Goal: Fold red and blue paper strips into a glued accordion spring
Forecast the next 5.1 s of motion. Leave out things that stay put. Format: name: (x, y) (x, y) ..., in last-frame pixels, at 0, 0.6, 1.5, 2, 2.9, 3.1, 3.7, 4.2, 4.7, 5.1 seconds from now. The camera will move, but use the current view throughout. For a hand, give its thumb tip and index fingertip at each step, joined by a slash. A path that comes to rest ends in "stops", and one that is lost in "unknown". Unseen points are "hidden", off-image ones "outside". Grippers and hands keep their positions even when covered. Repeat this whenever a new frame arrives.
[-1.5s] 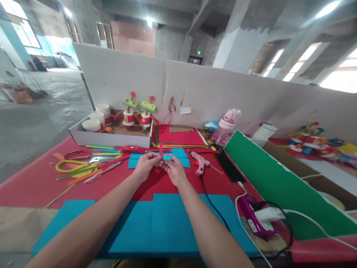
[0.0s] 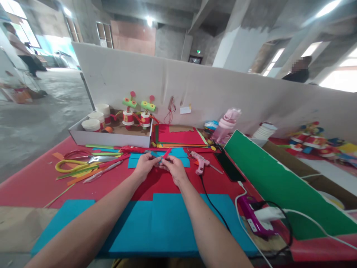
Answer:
left hand: (163, 158)/(158, 161) (157, 151)/(158, 154) (163, 157)/(162, 158) stops

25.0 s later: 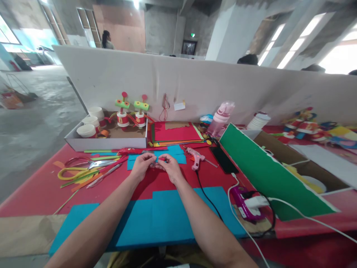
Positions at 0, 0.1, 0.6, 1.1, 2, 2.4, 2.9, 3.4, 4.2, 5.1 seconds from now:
right hand: (158, 159)/(160, 158) (158, 160)/(160, 158) (160, 158)/(161, 156) (165, 153)/(165, 156) (158, 158)/(159, 155) (160, 156)/(161, 155) (159, 157)/(160, 155) (158, 158)/(160, 157) (161, 156)/(163, 155) (156, 158)/(159, 158)

